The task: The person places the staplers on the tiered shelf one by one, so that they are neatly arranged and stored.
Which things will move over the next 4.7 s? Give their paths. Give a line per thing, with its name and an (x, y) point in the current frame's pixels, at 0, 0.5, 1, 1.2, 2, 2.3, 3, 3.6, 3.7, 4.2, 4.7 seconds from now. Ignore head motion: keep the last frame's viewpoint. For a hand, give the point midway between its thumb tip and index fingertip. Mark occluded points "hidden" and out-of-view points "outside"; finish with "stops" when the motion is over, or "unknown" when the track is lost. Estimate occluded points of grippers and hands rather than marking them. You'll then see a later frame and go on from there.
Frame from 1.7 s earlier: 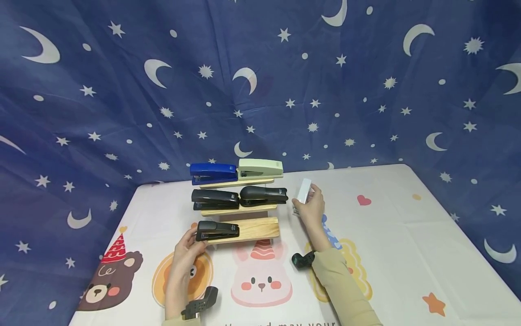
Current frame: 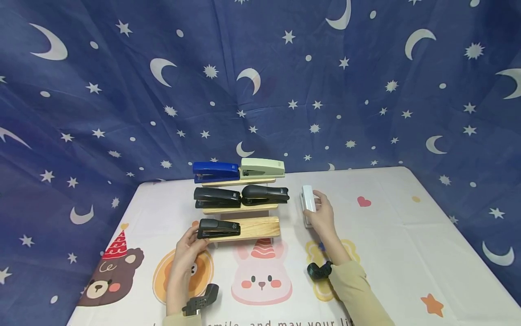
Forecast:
white stapler: (309, 204) (310, 211) (310, 215) (310, 216) (310, 223) (306, 225) (288, 221) (275, 220) (273, 220) (266, 220) (261, 223)
right hand: (309, 201) (312, 206) (312, 210) (313, 212) (312, 220) (308, 222) (291, 220) (277, 219) (274, 219) (267, 219) (262, 220)

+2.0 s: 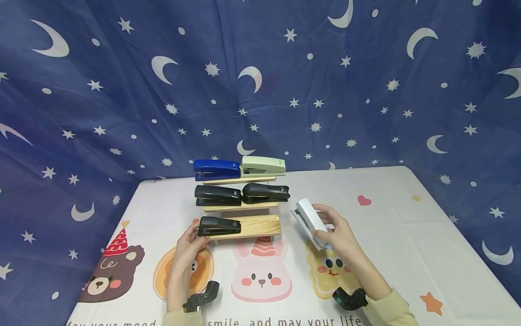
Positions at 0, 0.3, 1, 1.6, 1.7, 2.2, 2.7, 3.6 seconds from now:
white stapler: (310, 222) (306, 224) (289, 220) (275, 218) (273, 219) (267, 219) (262, 221) (260, 222)
right hand: (313, 218) (308, 220) (291, 219) (277, 218) (275, 217) (268, 217) (263, 219) (262, 219)

